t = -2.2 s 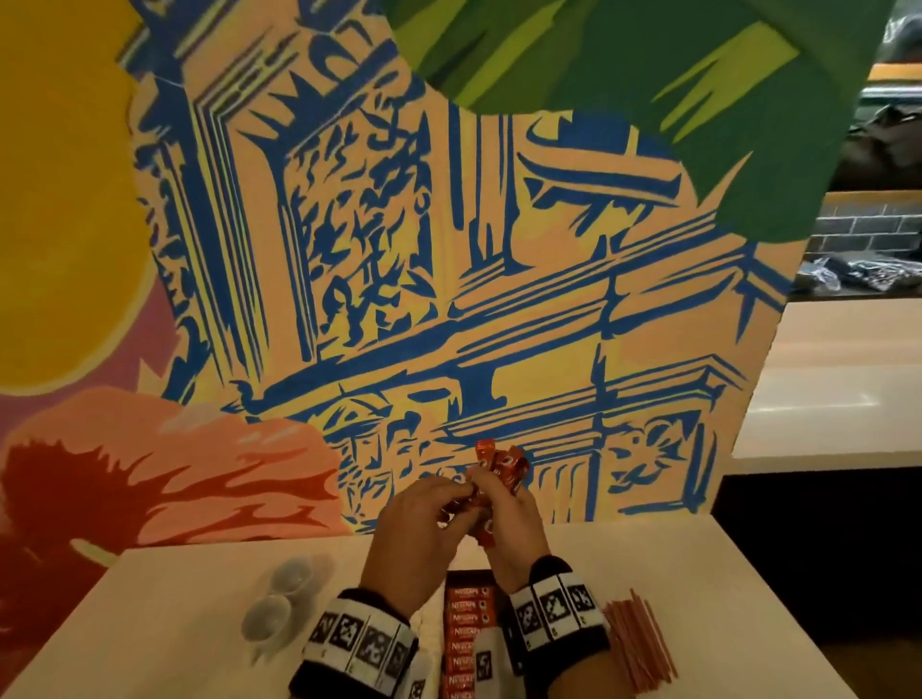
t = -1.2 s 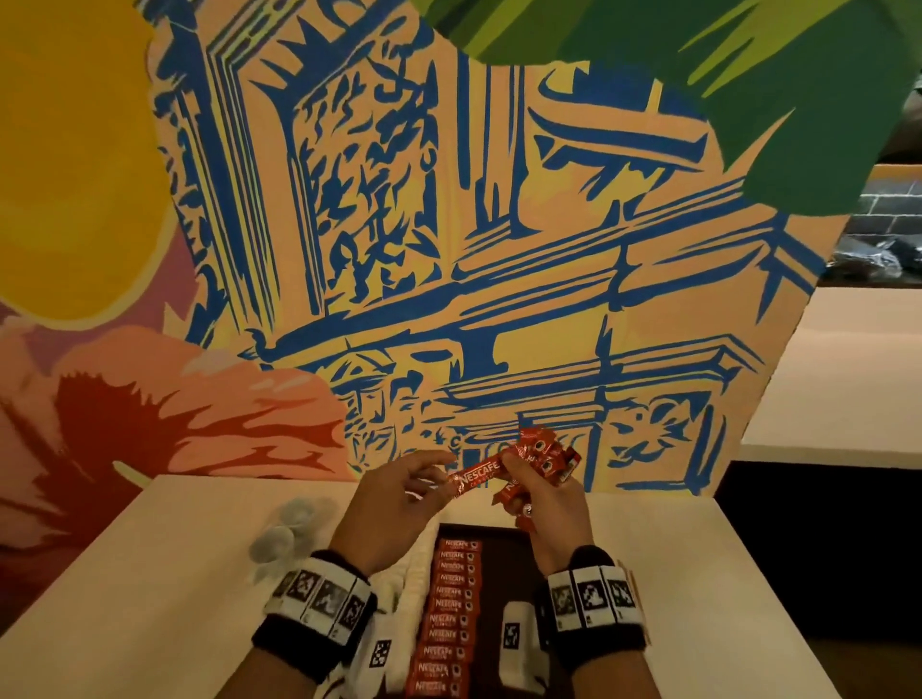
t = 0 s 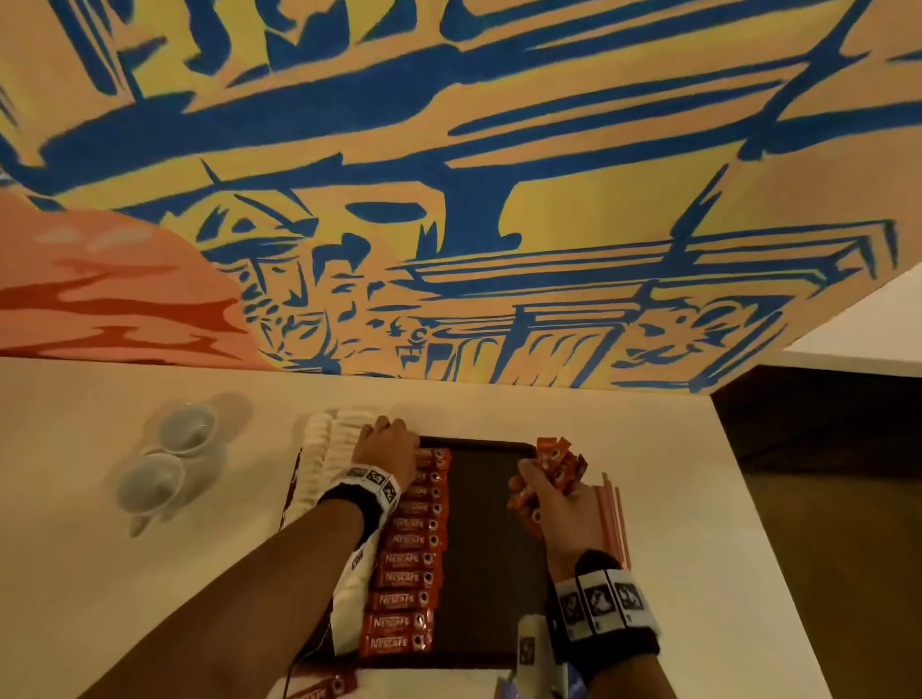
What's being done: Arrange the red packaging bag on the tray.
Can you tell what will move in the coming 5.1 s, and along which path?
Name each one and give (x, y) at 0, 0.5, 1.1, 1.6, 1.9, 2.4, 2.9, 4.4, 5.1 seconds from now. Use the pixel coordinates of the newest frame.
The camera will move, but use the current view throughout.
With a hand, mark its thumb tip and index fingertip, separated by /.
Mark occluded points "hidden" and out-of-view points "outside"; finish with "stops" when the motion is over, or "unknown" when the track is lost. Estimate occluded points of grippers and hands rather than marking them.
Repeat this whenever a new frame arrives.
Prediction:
bunch of red Nescafe sachets: (550, 473) (550, 484) (532, 521) (587, 567) (543, 570) (507, 595) (545, 602) (551, 591) (590, 667)
red Nescafe sachet: hidden hidden hidden (430, 601) (417, 596) (385, 616) (420, 607) (466, 597) (456, 667)
left hand: (410, 455)/(411, 444) (404, 448)/(411, 431) (475, 550)/(480, 528) (374, 626)/(383, 620) (354, 627)/(367, 615) (341, 622)/(353, 568) (402, 627)/(410, 579) (444, 657)/(451, 613) (423, 693)/(436, 629)
right hand: (523, 465)/(516, 480) (519, 474)/(517, 482) (488, 522)/(480, 503) (555, 541)/(532, 537) (490, 554)/(474, 542) (422, 606)/(443, 590) (518, 560)/(499, 575) (501, 584)/(491, 572) (515, 652)/(511, 648)

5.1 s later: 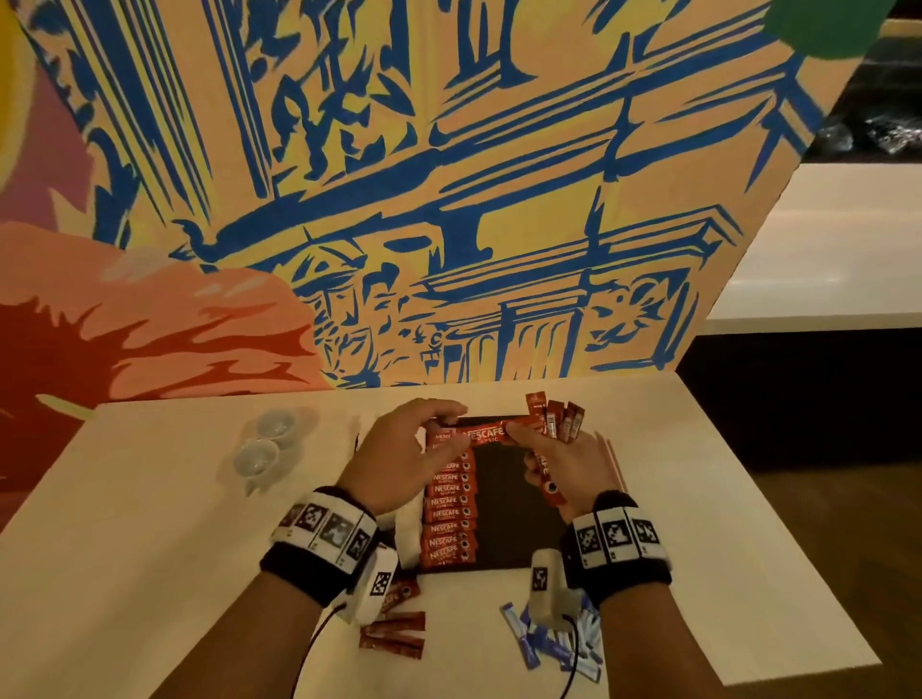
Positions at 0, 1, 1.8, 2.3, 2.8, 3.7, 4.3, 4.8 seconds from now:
bunch of red Nescafe sachets: (555, 427) (518, 512) (490, 531) (497, 528) (515, 447) (542, 403) (549, 427) (531, 445)
red Nescafe sachet: (480, 434) (450, 527) (456, 529) (457, 527) hidden hidden hidden hidden
red Nescafe sachet: hidden hidden hidden hidden hidden (502, 398) (478, 423) (472, 473)
left hand: (463, 436)/(466, 410) (442, 533)/(440, 521) (446, 537)/(446, 517) (443, 532)/(446, 513) (481, 455)/(483, 457) (488, 431)/(482, 427) (461, 418)/(459, 414) (482, 480)/(483, 453)
right hand: (512, 423)/(511, 432) (493, 526)/(509, 535) (473, 545)/(489, 550) (478, 543)/(499, 546) (502, 427)/(487, 441) (496, 410)/(504, 416) (511, 439)/(514, 443) (502, 459)/(516, 470)

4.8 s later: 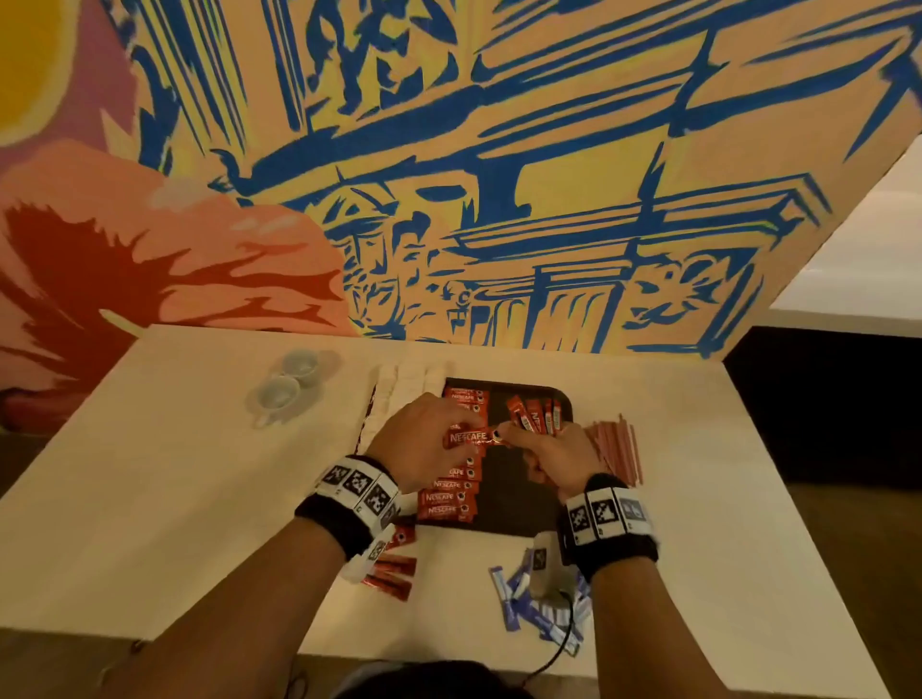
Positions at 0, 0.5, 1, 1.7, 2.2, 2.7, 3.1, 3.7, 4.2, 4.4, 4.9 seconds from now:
bunch of red Nescafe sachets: (536, 418) (531, 434) (521, 477) (492, 491) (494, 486) (493, 486) (495, 485) (519, 424) (556, 406) (561, 385) (579, 366)
red Nescafe sachet: (470, 437) (449, 458) (455, 480) (452, 478) (454, 478) (458, 476) (459, 473) hidden hidden hidden hidden
red Nescafe sachet: hidden hidden hidden hidden hidden hidden hidden (493, 440) (491, 398) (496, 386) (503, 381)
left hand: (479, 446)/(484, 418) (445, 459)/(450, 445) (441, 477)/(447, 472) (433, 488)/(445, 475) (444, 480)/(446, 470) (449, 476)/(455, 467) (451, 480)/(458, 467) (486, 445)/(488, 446) (469, 412)/(463, 410) (471, 399)/(466, 396) (499, 399)/(503, 382)
right hand: (503, 428)/(516, 441) (508, 436)/(510, 445) (503, 486)/(503, 495) (480, 496)/(483, 507) (485, 496)/(486, 504) (482, 495)/(485, 504) (485, 498)/(485, 503) (488, 422)/(491, 428) (529, 397)/(520, 404) (532, 360)/(520, 388) (535, 361)/(533, 377)

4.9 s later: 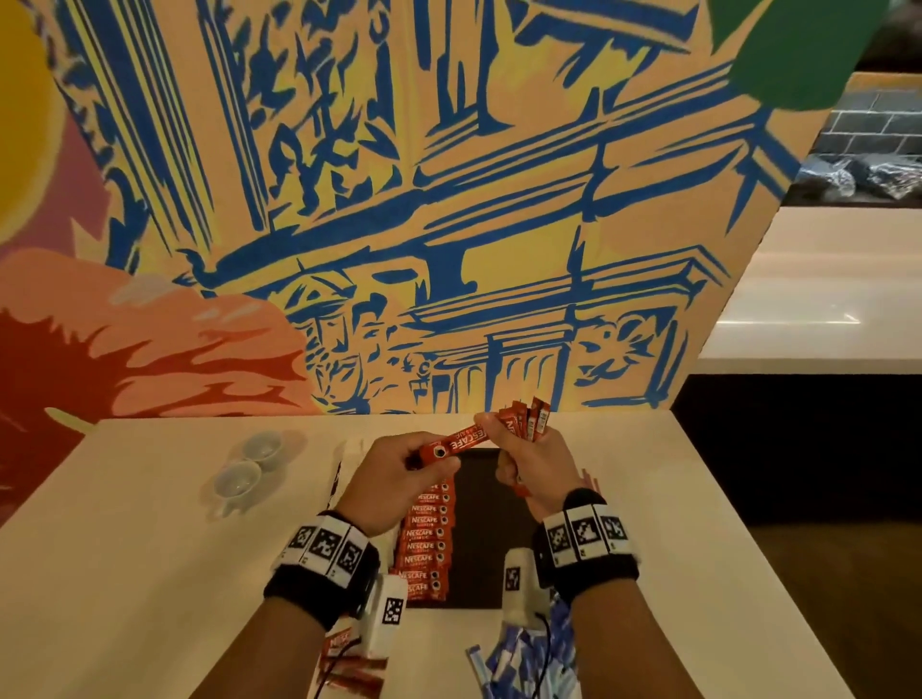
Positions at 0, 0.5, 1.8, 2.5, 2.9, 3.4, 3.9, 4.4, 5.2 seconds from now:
bunch of red Nescafe sachets: (524, 422) (503, 421) (494, 443) (487, 482) (492, 470) (486, 440) (496, 427) (518, 415) (514, 414)
red Nescafe sachet: (457, 442) (458, 427) (425, 461) (430, 523) (427, 513) hidden hidden hidden hidden
red Nescafe sachet: hidden hidden hidden hidden hidden (445, 442) (445, 445) (449, 424) (446, 432)
left hand: (454, 460)/(457, 444) (444, 442)/(450, 433) (430, 463)/(431, 446) (425, 536)/(426, 527) (422, 517)/(423, 500) (429, 426)/(434, 424) (429, 440)/(426, 434) (418, 431)/(416, 430) (450, 445)/(448, 420)
right hand: (484, 421)/(485, 437) (467, 420)/(468, 432) (466, 444)/(464, 453) (474, 476)/(467, 480) (477, 475)/(468, 467) (449, 458)/(446, 449) (459, 438)/(461, 444) (490, 413)/(479, 421) (475, 416)/(480, 428)

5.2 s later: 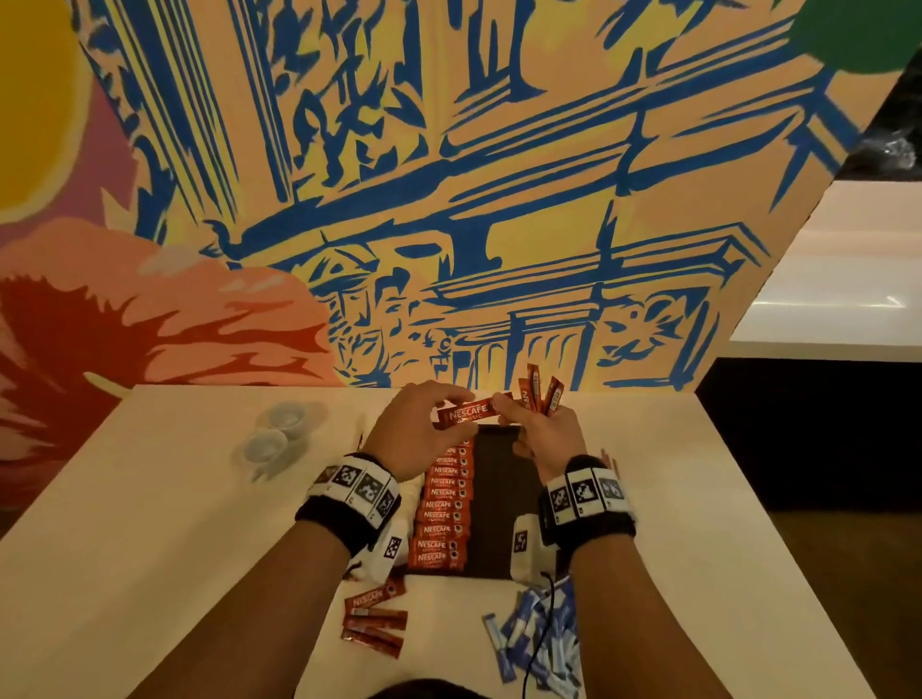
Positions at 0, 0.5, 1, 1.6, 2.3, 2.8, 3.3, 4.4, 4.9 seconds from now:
bunch of red Nescafe sachets: (539, 395) (530, 425) (521, 437) (516, 425) (549, 421) (560, 422) (544, 413) (498, 490) (493, 495)
red Nescafe sachet: (470, 411) (450, 443) (449, 482) (449, 466) hidden hidden hidden hidden hidden
red Nescafe sachet: hidden hidden hidden hidden (477, 422) (488, 445) (474, 430) (450, 478) (454, 483)
left hand: (474, 424)/(472, 399) (450, 448)/(449, 433) (436, 492)/(438, 492) (442, 473)/(448, 460) (461, 407)/(462, 404) (469, 463)/(468, 449) (474, 437)/(474, 420) (442, 479)/(443, 472) (445, 487)/(449, 478)
right hand: (499, 396)/(504, 407) (509, 427)/(504, 431) (507, 438)/(496, 439) (503, 430)/(490, 428) (498, 430)/(492, 423) (514, 415)/(514, 417) (515, 405)/(501, 424) (471, 488)/(478, 502) (472, 501)/(474, 508)

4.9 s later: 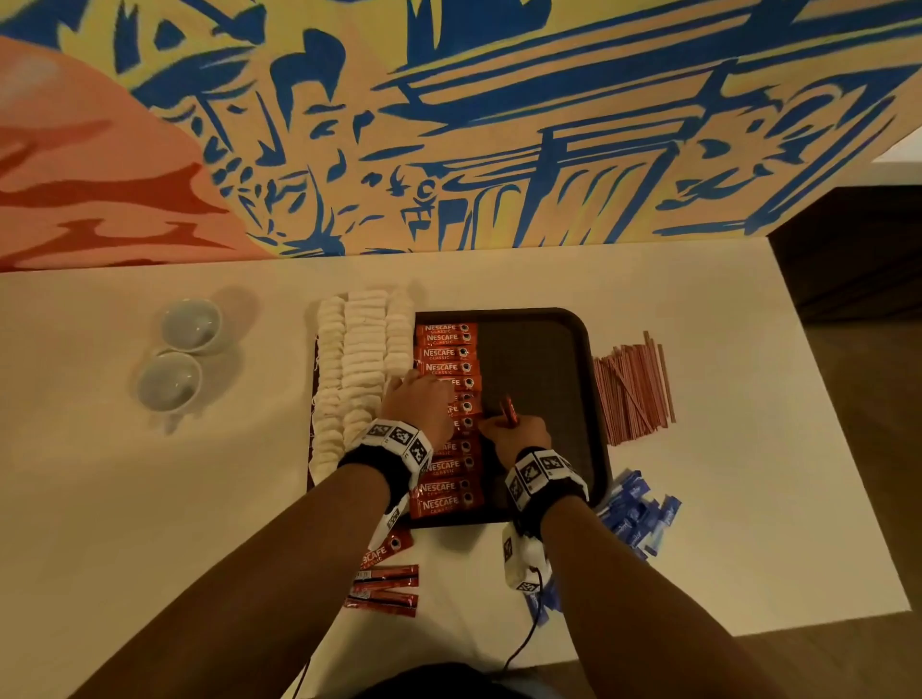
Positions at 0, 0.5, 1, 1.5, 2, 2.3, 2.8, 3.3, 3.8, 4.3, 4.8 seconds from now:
bunch of red Nescafe sachets: (509, 412) (510, 417) (533, 413) (568, 437) (665, 419) (703, 401) (811, 457) (592, 406) (613, 398) (557, 366) (545, 366)
red Nescafe sachet: hidden hidden hidden (537, 437) (603, 468) (585, 442) (521, 464) (419, 432) (471, 418) (454, 374) (453, 363)
left hand: (446, 413)/(449, 396) (442, 413)/(453, 393) (454, 389)/(456, 374) (525, 434)/(517, 406) (586, 493)/(574, 474) (556, 506)/(546, 450) (402, 500)/(430, 470) (366, 454)/(362, 398) (473, 442)/(478, 391) (446, 384)/(443, 366) (436, 395)/(444, 378)
right hand: (482, 423)/(485, 428) (481, 427)/(488, 433) (526, 408)/(507, 412) (546, 446)/(520, 448) (631, 434)/(590, 432) (673, 400)/(621, 398) (635, 426)/(616, 486) (480, 399)/(479, 393) (541, 391)/(522, 404) (565, 367)/(550, 359) (565, 374)/(545, 354)

